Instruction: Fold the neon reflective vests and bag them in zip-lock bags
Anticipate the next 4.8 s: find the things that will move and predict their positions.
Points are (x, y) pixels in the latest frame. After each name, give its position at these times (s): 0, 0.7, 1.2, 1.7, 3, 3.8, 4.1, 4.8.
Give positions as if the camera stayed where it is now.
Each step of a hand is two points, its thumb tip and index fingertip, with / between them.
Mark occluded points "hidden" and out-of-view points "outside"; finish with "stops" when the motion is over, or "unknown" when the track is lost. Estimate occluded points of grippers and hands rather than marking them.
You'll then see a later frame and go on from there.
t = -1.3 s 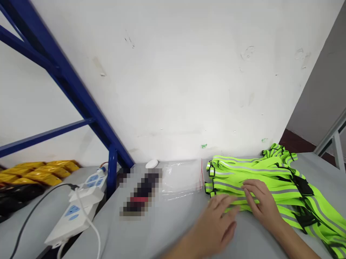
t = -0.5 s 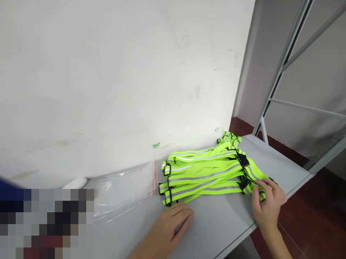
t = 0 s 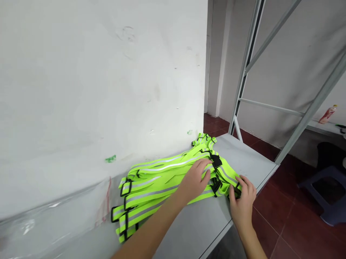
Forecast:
neon reflective strap vest: (197, 176) (205, 168) (204, 173) (203, 174) (198, 171) stops
left hand: (208, 170)/(213, 163) (213, 159)/(218, 160) (213, 159)/(219, 157) (211, 164)/(221, 162) (191, 181)/(193, 168) (174, 206)/(170, 187) (173, 206)/(173, 189) (185, 225)/(187, 199)
right hand: (232, 186)/(236, 177) (234, 184)/(235, 182) (240, 185)/(243, 185) (242, 196)/(247, 194) (204, 181)/(209, 169) (208, 182)/(208, 165) (213, 179)/(212, 172) (199, 212)/(195, 191)

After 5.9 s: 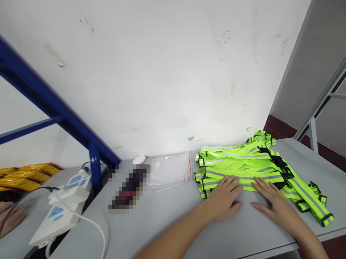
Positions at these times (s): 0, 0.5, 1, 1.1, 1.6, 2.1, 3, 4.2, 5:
neon reflective strap vest: (254, 166) (254, 166) (254, 166) (254, 166) (254, 166) (254, 166) (254, 166) (269, 170) (280, 173)

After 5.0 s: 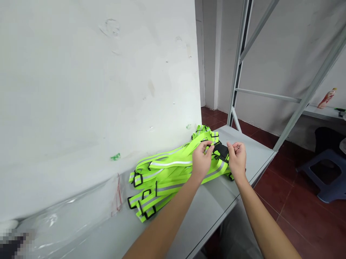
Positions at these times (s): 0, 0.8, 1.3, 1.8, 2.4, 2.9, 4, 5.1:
neon reflective strap vest: (211, 162) (209, 163) (211, 164) (203, 163) hidden (169, 197) (170, 200) (161, 204)
left hand: (213, 146)/(213, 143) (212, 134)/(210, 135) (209, 131)/(207, 131) (132, 132)/(131, 138) unknown
right hand: (229, 143)/(233, 147) (238, 181)/(240, 171) (247, 177)/(252, 167) (253, 166)/(256, 160) (243, 83)/(268, 53) (181, 147)/(189, 140) (163, 155)/(168, 155) (185, 150)/(180, 142)

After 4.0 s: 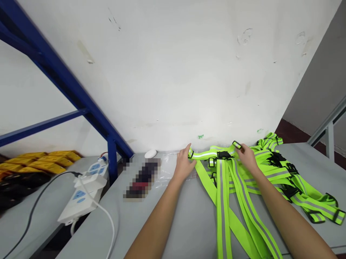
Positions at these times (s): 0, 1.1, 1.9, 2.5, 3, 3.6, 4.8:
neon reflective strap vest: (230, 187) (224, 186) (223, 185) (224, 183) (231, 188) (233, 180) (231, 183)
left hand: (194, 159)/(192, 145) (185, 144)/(187, 144) (183, 150)/(182, 142) (177, 147)/(184, 141) (182, 146)/(182, 146) (250, 153)/(248, 146) (236, 160)/(233, 154)
right hand: (235, 147)/(237, 148) (255, 150)/(251, 141) (245, 147)/(242, 146) (248, 140)/(251, 140) (253, 148)/(257, 148) (250, 150)/(250, 142) (253, 145)/(252, 142)

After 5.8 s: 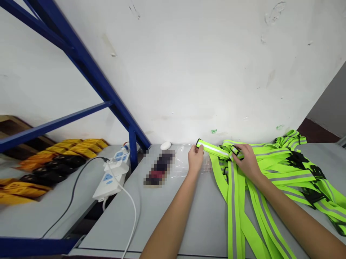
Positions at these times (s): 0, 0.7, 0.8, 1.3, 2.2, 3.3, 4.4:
left hand: (203, 145)/(202, 148) (198, 144)/(200, 145) (201, 144)/(203, 145) (210, 149)/(210, 148) (227, 161)/(233, 154) (242, 168)/(241, 153) (232, 153)/(236, 150)
right hand: (233, 154)/(233, 146) (254, 140)/(257, 143) (251, 142)/(255, 145) (268, 142)/(269, 138) (240, 153)/(236, 144) (242, 151)/(244, 148) (245, 151)/(243, 144)

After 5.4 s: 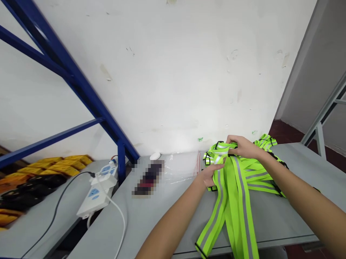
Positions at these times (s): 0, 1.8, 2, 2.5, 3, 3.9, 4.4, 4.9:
neon reflective strap vest: (231, 183) (228, 196) (221, 190) (218, 186) (213, 186) (219, 188) (217, 179) (206, 176)
right hand: (228, 151)/(228, 148) (226, 178)/(218, 171) (231, 171)/(227, 156) (225, 166)/(225, 166) (223, 164)/(221, 159) (221, 177)/(216, 165) (226, 171)/(214, 165) (220, 180)/(211, 171)

